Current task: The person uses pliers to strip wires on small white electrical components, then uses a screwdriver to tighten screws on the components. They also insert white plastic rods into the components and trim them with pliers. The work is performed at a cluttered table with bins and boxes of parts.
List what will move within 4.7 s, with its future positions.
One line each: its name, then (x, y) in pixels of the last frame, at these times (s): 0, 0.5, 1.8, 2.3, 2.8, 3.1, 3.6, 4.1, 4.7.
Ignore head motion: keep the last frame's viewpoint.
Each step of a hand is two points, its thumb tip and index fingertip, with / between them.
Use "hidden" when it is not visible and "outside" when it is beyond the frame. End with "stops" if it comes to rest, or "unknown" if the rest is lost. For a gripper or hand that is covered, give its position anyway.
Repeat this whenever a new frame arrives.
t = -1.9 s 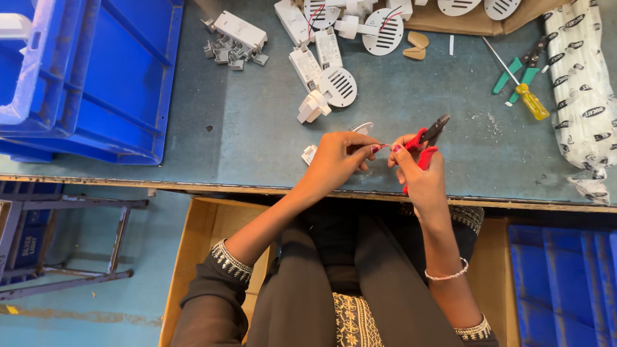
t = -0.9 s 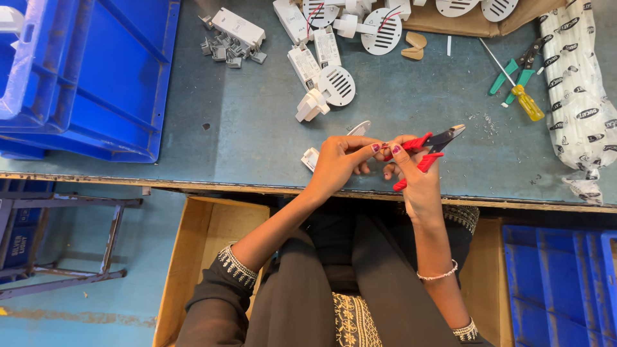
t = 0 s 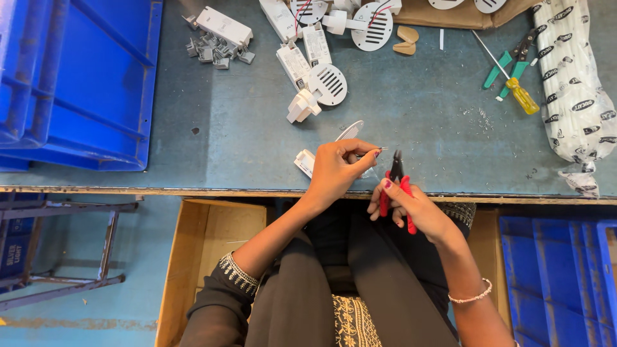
red-handled cutting pliers: (397, 179) (392, 177) (392, 178) (396, 176) (405, 175) (460, 182) (496, 198) (477, 186) (448, 149)
white lamp fixture with disc and wires: (308, 161) (309, 162) (309, 163) (309, 163) (308, 162) (366, 143) (449, 42) stops
white lamp fixture with disc and wires: (316, 93) (316, 93) (316, 93) (316, 93) (316, 93) (316, 93) (316, 93) (323, 111) (357, 161)
left hand: (375, 155)/(377, 151) (375, 157)/(378, 153) (374, 154)/(378, 154) (375, 155)/(378, 154) (376, 153)/(379, 153) (387, 110)/(395, 110) (419, 36)/outside (311, 100)/(314, 96) (340, 145)/(347, 145)
right hand: (386, 181)/(375, 202) (380, 180)/(380, 205) (379, 183)/(380, 206) (381, 183)/(393, 206) (389, 177)/(396, 205) (449, 181)/(428, 196) (489, 193)/(461, 202) (462, 185)/(442, 194) (413, 153)/(405, 144)

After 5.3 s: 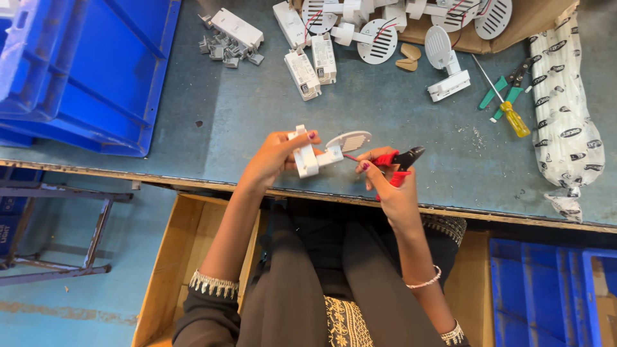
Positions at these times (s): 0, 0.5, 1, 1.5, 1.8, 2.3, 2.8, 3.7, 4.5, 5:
red-handled cutting pliers: (399, 163) (369, 153) (377, 149) (370, 149) (378, 152) (375, 145) (376, 139) (382, 135) (379, 138) (376, 139)
white lamp fixture with disc and wires: (328, 153) (298, 143) (295, 139) (292, 140) stops
left hand: (309, 135)/(317, 141) (332, 167)/(341, 144) (341, 155)/(345, 148) (343, 157)/(346, 146) (340, 154)/(344, 145) (339, 152)/(344, 142) (344, 156)/(344, 147) (340, 158)/(345, 151) (338, 159)/(342, 153) (339, 159)/(342, 155)
right hand: (365, 163)/(363, 160) (343, 156)/(340, 155) (353, 149)/(350, 144) (354, 149)/(345, 140) (355, 149)/(351, 144) (350, 149)/(350, 142) (354, 147)/(358, 142) (357, 145)/(354, 146) (356, 150)/(353, 153) (354, 150)/(353, 150)

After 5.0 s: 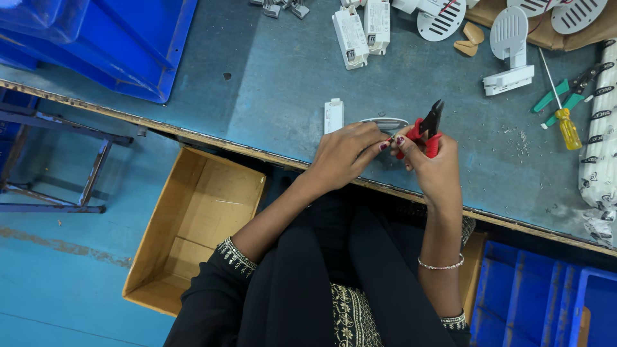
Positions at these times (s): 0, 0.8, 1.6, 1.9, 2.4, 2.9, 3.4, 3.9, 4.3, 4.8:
red-handled cutting pliers: (427, 130) (424, 136) (419, 139) (416, 157) (408, 166) (404, 165) (405, 164) (406, 164) (406, 165) (462, 153)
left hand: (383, 144)/(385, 141) (378, 151)/(378, 147) (376, 155)/(377, 152) (380, 147)/(373, 154) (382, 150)/(378, 150) (384, 150)/(378, 150) (384, 153)/(379, 151) (383, 153)/(378, 151) (383, 153)/(379, 152) (377, 151)/(386, 155)
right hand: (399, 137)/(397, 137) (399, 145)/(393, 150) (392, 148)/(389, 149) (395, 165)/(389, 166) (394, 174)/(405, 188) (392, 175)/(399, 186) (394, 174)/(400, 184) (395, 174)/(404, 186) (392, 174)/(418, 189) (439, 154)/(433, 157)

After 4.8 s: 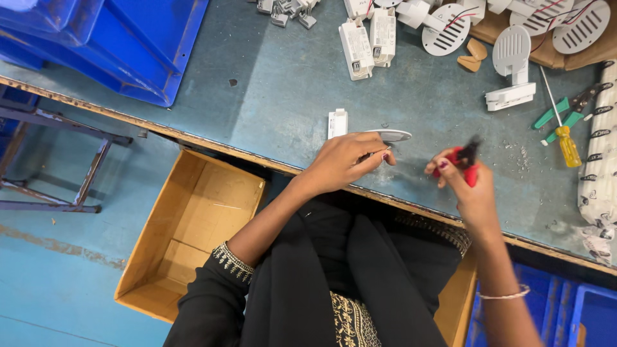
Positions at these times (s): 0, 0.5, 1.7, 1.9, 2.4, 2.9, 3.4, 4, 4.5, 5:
red-handled cutting pliers: (465, 161) (466, 185) (478, 177) (480, 179) (474, 181) (476, 179) (415, 154) (226, 44) (208, 42) (208, 42)
white lamp fixture with disc and wires: (340, 125) (374, 115) stops
left hand: (382, 157)/(390, 161) (419, 156)/(431, 117) outside outside outside (408, 260)/(430, 284) outside (245, 111)/(253, 117) (264, 119)/(263, 128) (266, 120)/(272, 129)
right hand: (442, 162)/(436, 164) (444, 175)/(444, 167) (451, 164)/(449, 158) (453, 164)/(450, 158) (448, 170)/(447, 161) (450, 168)/(450, 159) (407, 146)/(394, 138) (233, 34)/(229, 35) outside outside

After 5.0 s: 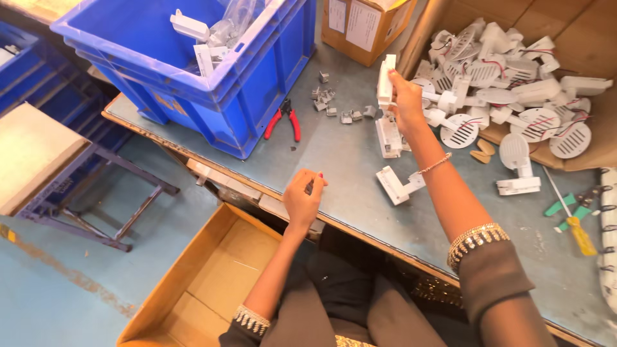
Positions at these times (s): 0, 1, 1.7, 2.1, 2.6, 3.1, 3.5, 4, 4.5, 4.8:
white lamp fixture with disc and wires: (402, 186) (402, 186) (402, 186) (402, 186) (407, 186) (401, 190) (399, 187) (405, 187) (417, 201) (417, 203)
white rectangular LED driver box: (387, 81) (510, 245) (500, 242) (491, 243) (463, 236) (457, 242) (457, 242) (452, 236) (456, 246) (456, 246)
yellow-handled screwdriver: (571, 219) (571, 219) (571, 219) (571, 219) (571, 219) (555, 230) outside (494, 267) (566, 257) (554, 266)
left hand: (322, 176)/(324, 185) outside (380, 214)/(388, 205) (421, 195)/(423, 184) (431, 203)/(438, 192) (425, 210)/(428, 205) (423, 210)/(428, 205) (428, 209)/(433, 205) (419, 234)/(432, 226) (423, 235)/(432, 229)
right hand: (391, 73)/(383, 79) (513, 241)/(545, 230) (502, 237)/(528, 227) (501, 235)/(523, 237) (475, 234)/(496, 240) (559, 252)/(572, 249) outside (448, 242)/(463, 226) (597, 246)/(551, 254) outside/(612, 287)

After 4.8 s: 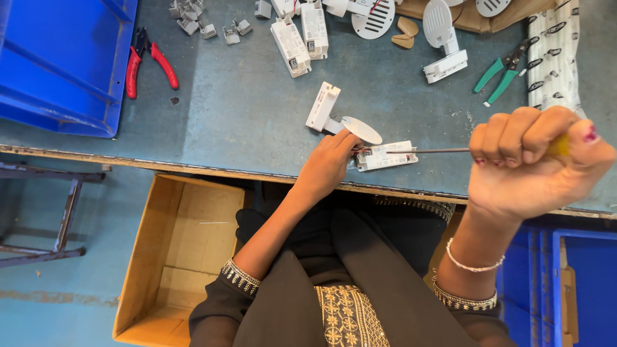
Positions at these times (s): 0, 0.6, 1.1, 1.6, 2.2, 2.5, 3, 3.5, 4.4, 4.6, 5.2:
yellow-handled screwdriver: (482, 149) (442, 139) (432, 137) (429, 137) (414, 127) (419, 129) (432, 128) (436, 133) (431, 141) (429, 138) (435, 128)
left hand: (351, 154)/(358, 144) (352, 154)/(362, 144) (354, 153)/(362, 143) (349, 152)/(363, 139) (347, 155)/(361, 140) (352, 154)/(363, 135) (357, 155)/(367, 133) (357, 153)/(366, 139) (358, 151)/(358, 142) (360, 152)/(360, 143) (364, 149)/(363, 143)
right hand: (603, 127)/(538, 159) (514, 125)/(489, 152) (510, 121)/(484, 153) (506, 116)/(485, 151) (486, 86)/(461, 129) (486, 85)/(463, 129) (492, 86)/(467, 129) (493, 91)/(470, 133) (485, 95)/(465, 137) (473, 93)/(460, 134) (485, 79)/(464, 122)

